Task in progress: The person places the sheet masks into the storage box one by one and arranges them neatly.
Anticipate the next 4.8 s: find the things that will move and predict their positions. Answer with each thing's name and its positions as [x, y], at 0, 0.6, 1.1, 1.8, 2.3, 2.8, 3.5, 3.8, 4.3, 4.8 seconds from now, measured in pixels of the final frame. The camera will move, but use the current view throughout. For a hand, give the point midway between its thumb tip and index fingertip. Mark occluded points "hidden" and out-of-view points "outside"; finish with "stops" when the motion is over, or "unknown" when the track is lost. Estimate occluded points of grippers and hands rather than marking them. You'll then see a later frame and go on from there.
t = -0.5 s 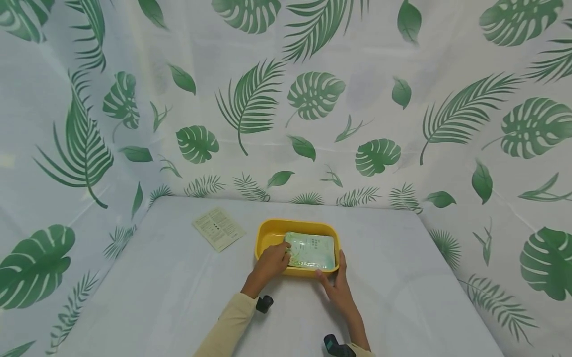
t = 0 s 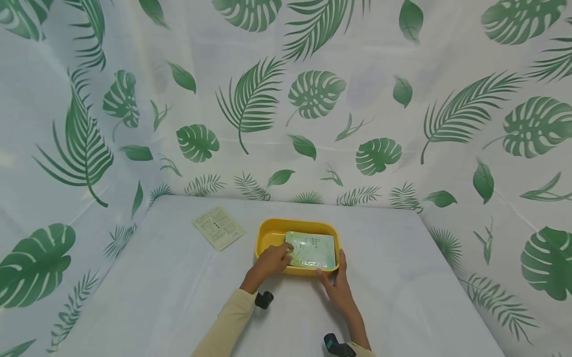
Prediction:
pale beige and silver sheet mask packet: [218, 228] [218, 228] [218, 228] [218, 228] [218, 228] [218, 228] [218, 228] [217, 224] [208, 225] [206, 225]
left hand: [302, 252] [299, 243] [303, 242] [305, 241] [305, 242] [301, 234] [247, 240] [245, 240] [243, 239] [236, 234]

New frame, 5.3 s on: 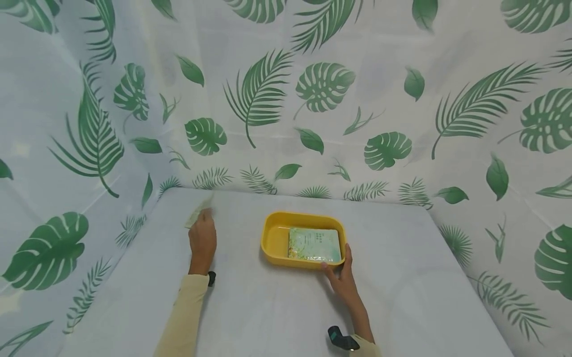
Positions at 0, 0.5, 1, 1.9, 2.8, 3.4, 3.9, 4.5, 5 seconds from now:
pale beige and silver sheet mask packet: [200, 210] [203, 203] [227, 212] [296, 238] [313, 244] stops
left hand: [218, 216] [208, 212] [216, 204] [284, 228] [300, 243] [296, 246] [303, 237] [302, 231] [299, 252]

